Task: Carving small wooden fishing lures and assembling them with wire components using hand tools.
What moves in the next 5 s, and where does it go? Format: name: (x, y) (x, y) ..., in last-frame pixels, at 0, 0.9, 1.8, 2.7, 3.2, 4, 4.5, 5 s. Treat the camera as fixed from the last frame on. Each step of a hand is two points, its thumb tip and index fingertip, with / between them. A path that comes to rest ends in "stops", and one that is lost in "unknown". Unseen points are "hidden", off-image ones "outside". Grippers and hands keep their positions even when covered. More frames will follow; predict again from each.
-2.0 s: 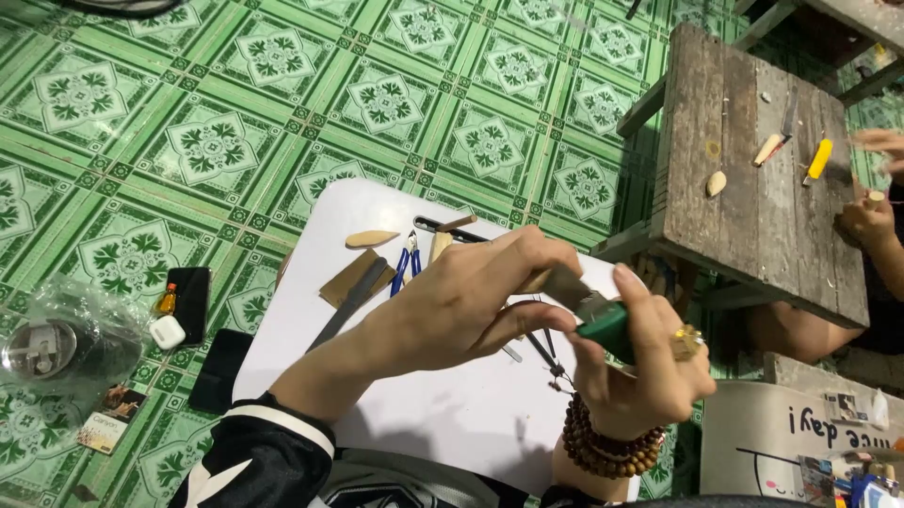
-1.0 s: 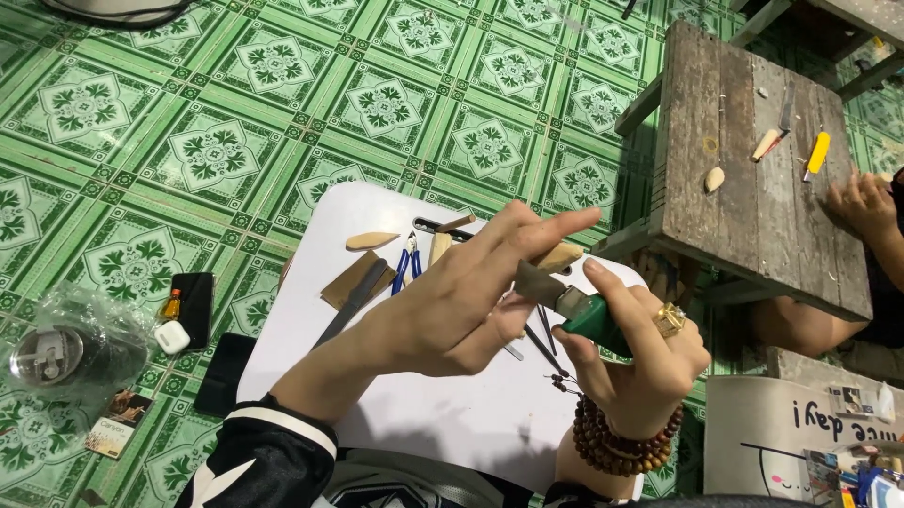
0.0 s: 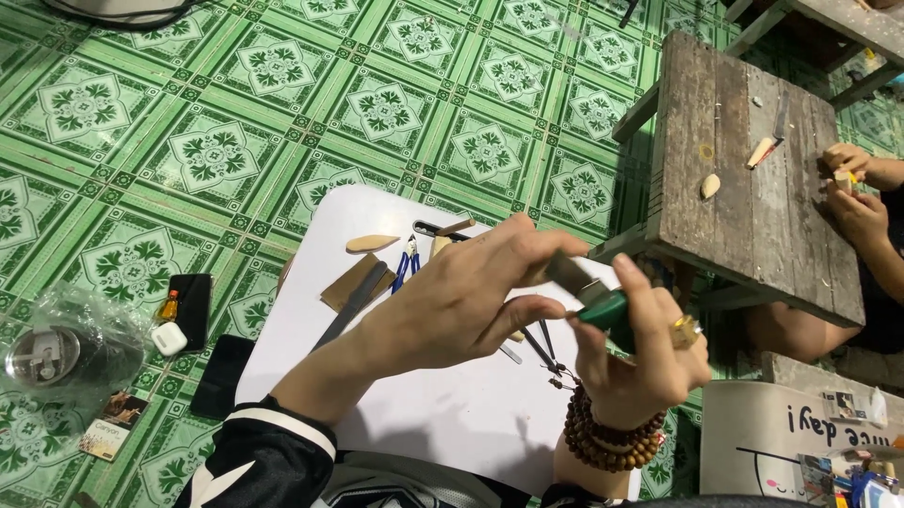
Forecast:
green-handled utility knife: (600, 301) (573, 314) (602, 295) (533, 240) (590, 281) (566, 305) (644, 287) (584, 305)
small tapered wooden lure blank: (558, 269) (548, 279) (504, 267) (479, 286) (527, 258) (557, 260) (536, 282) (542, 267)
left hand: (560, 306)/(578, 246) (552, 326)/(564, 254) (534, 299)/(532, 271) (483, 280)/(514, 281) (519, 285)/(553, 237) (553, 294)/(580, 238) (537, 296)/(554, 263) (531, 314)/(575, 255)
right hand: (579, 308)/(625, 257) (549, 325)/(580, 271) (578, 317)/(610, 258) (524, 258)/(513, 222) (581, 305)/(586, 265) (541, 321)/(565, 285) (627, 293)/(646, 250) (560, 320)/(581, 273)

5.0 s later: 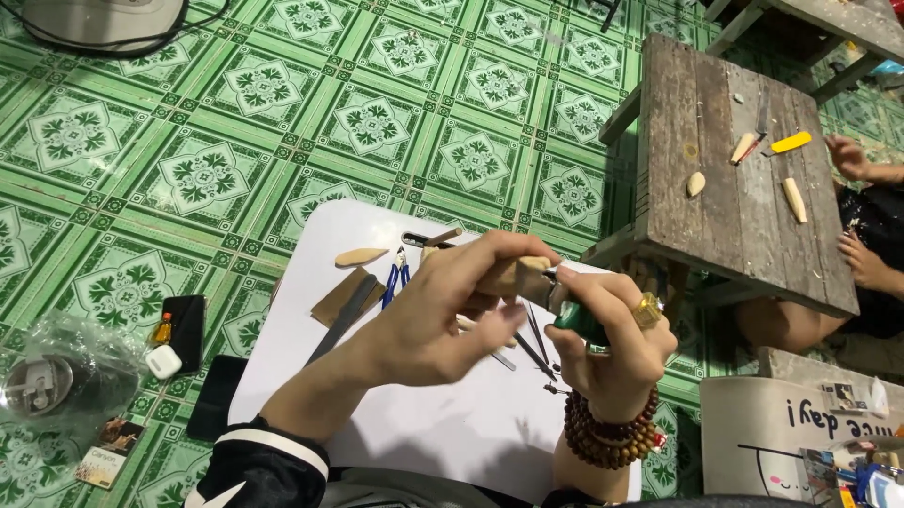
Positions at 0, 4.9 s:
green-handled utility knife: (565, 305) (632, 265)
small tapered wooden lure blank: (520, 270) (556, 259)
right hand: (542, 321)/(562, 275) (577, 258)/(571, 244)

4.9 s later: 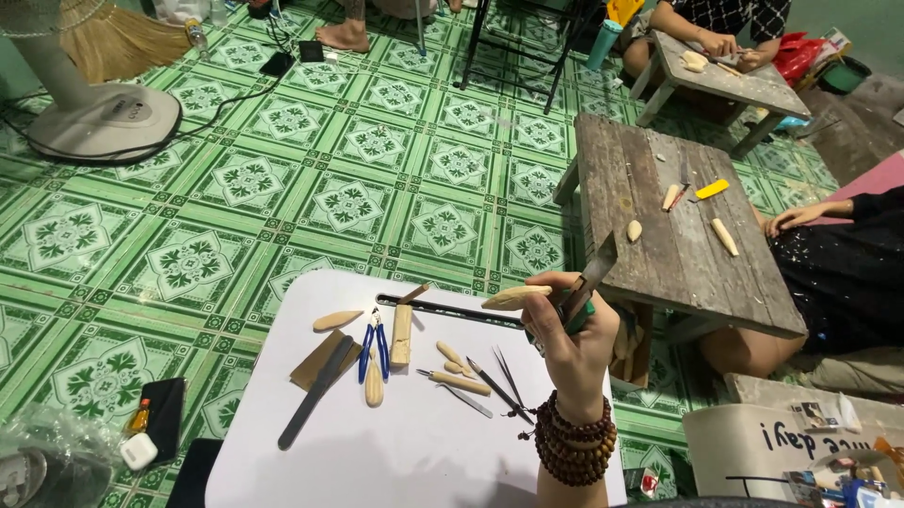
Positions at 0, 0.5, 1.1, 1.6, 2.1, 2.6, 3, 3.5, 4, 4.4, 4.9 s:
green-handled utility knife: (581, 294) (581, 295) (573, 308) (552, 325) (497, 318) (492, 319) (506, 312) (482, 319) (526, 308) (492, 330) (496, 331)
small tapered wooden lure blank: (516, 296) (514, 297) (507, 303) (500, 321) (476, 293) (470, 289) (453, 300) (457, 286) (444, 296) (454, 289) (476, 299)
right hand: (532, 293)/(528, 282) (528, 294)/(526, 283) (523, 310)/(520, 286) (508, 329)/(506, 314) (483, 340)/(488, 308) (472, 331)/(495, 287) (491, 321)/(517, 282) (464, 332)/(487, 290) (511, 323)/(528, 283) (467, 347)/(489, 301) (473, 348)/(497, 302)

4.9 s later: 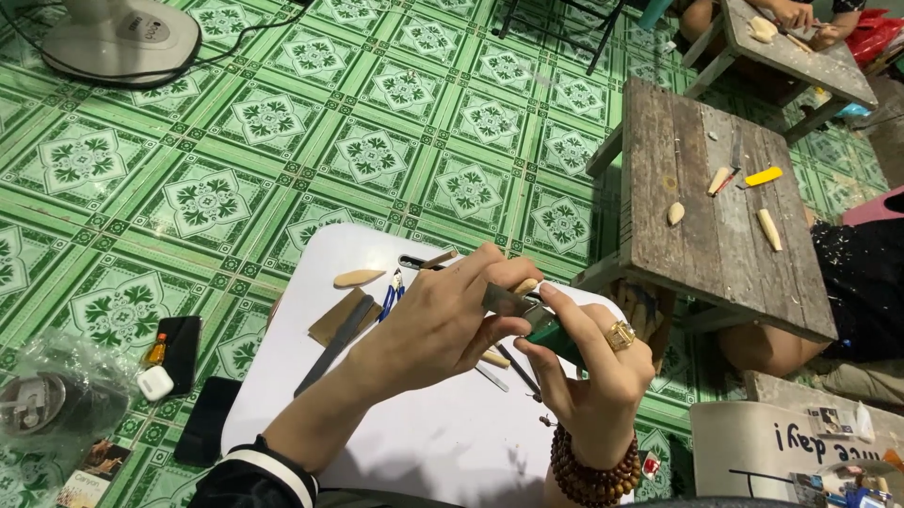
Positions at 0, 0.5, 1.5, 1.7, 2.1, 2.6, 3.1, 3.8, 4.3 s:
green-handled utility knife: (538, 320) (595, 303) (570, 287) (609, 285) (540, 319) (530, 326) (582, 315) (531, 317) (552, 302)
small tapered wooden lure blank: (524, 286) (504, 290) (497, 311) (495, 307) (489, 296) (511, 297) (502, 293) (502, 287) (517, 306)
left hand: (529, 321)/(531, 274) (511, 298)/(517, 296) (503, 316)/(500, 317) (495, 332)/(489, 339) (482, 307)/(500, 298) (516, 331)/(519, 287) (487, 298)/(524, 305) (514, 330)/(508, 306) (531, 325)/(536, 295)
right hand: (510, 335)/(543, 291) (564, 312)/(594, 272) (545, 297)/(579, 256) (581, 296)/(615, 259) (509, 342)/(533, 294) (498, 346)/(530, 292) (555, 324)/(583, 281) (507, 343)/(529, 292) (528, 310)/(555, 274)

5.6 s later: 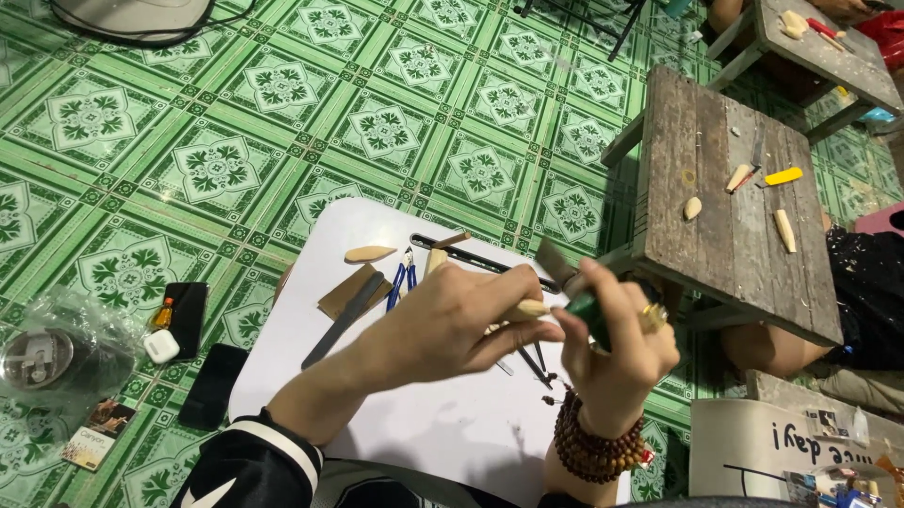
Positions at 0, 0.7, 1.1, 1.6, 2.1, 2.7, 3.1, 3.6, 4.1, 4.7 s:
green-handled utility knife: (578, 292) (563, 309) (566, 306) (564, 310) (592, 295) (610, 299) (606, 297) (601, 301) (567, 300) (554, 298)
small tapered wooden lure blank: (527, 309) (548, 277) (552, 284) (548, 283) (537, 278) (528, 263) (535, 272) (537, 266) (549, 256) (541, 257)
left hand: (548, 336)/(534, 314) (554, 322)/(550, 267) (553, 321)/(543, 286) (539, 313)/(551, 271) (548, 294)/(550, 266) (531, 285)/(533, 238) (540, 295)/(543, 249) (528, 292)/(536, 253) (521, 291)/(557, 238) (531, 301)/(558, 235)
right hand: (557, 295)/(584, 261) (537, 320)/(566, 275) (533, 316)/(576, 269) (534, 316)/(567, 272) (562, 295)/(598, 261) (589, 304)/(612, 266) (580, 304)/(607, 266) (573, 313)/(600, 268) (533, 308)/(566, 266) (527, 304)/(562, 270)

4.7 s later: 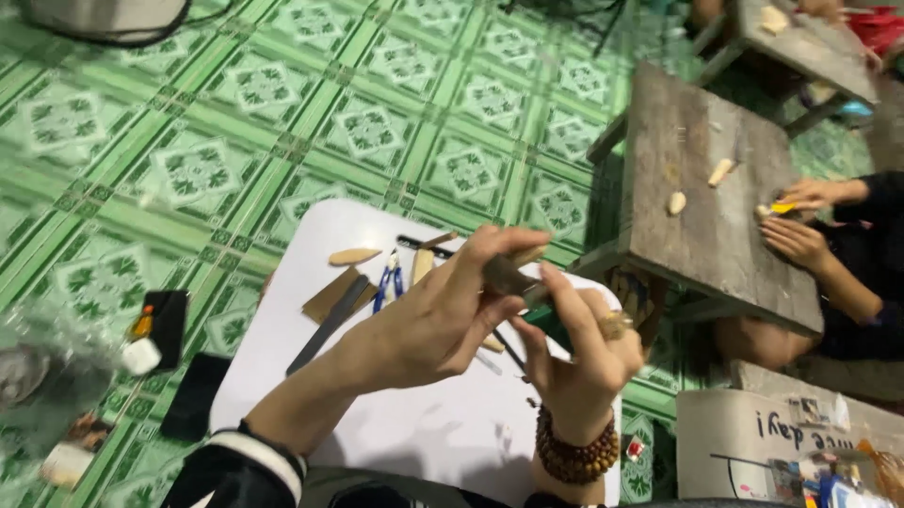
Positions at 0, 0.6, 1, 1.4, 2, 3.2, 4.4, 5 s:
green-handled utility knife: (540, 298) (532, 296) (534, 293) (538, 299) (538, 302) (560, 297) (543, 303) (582, 290)
small tapered wooden lure blank: (525, 257) (519, 250) (528, 254) (532, 259) (528, 262) (511, 276) (529, 263) (520, 271)
left hand: (516, 301)/(541, 235) (522, 305)/(526, 227) (521, 296)/(537, 235) (524, 301)/(537, 246) (535, 313)/(548, 246) (539, 307)/(540, 260) (540, 315)/(546, 235) (529, 292)/(542, 247)
right hand: (513, 304)/(547, 269) (505, 307)/(536, 265) (513, 303)/(542, 271) (509, 310)/(539, 274) (510, 316)/(536, 277) (527, 301)/(566, 268) (513, 317)/(544, 273) (554, 296)/(584, 264)

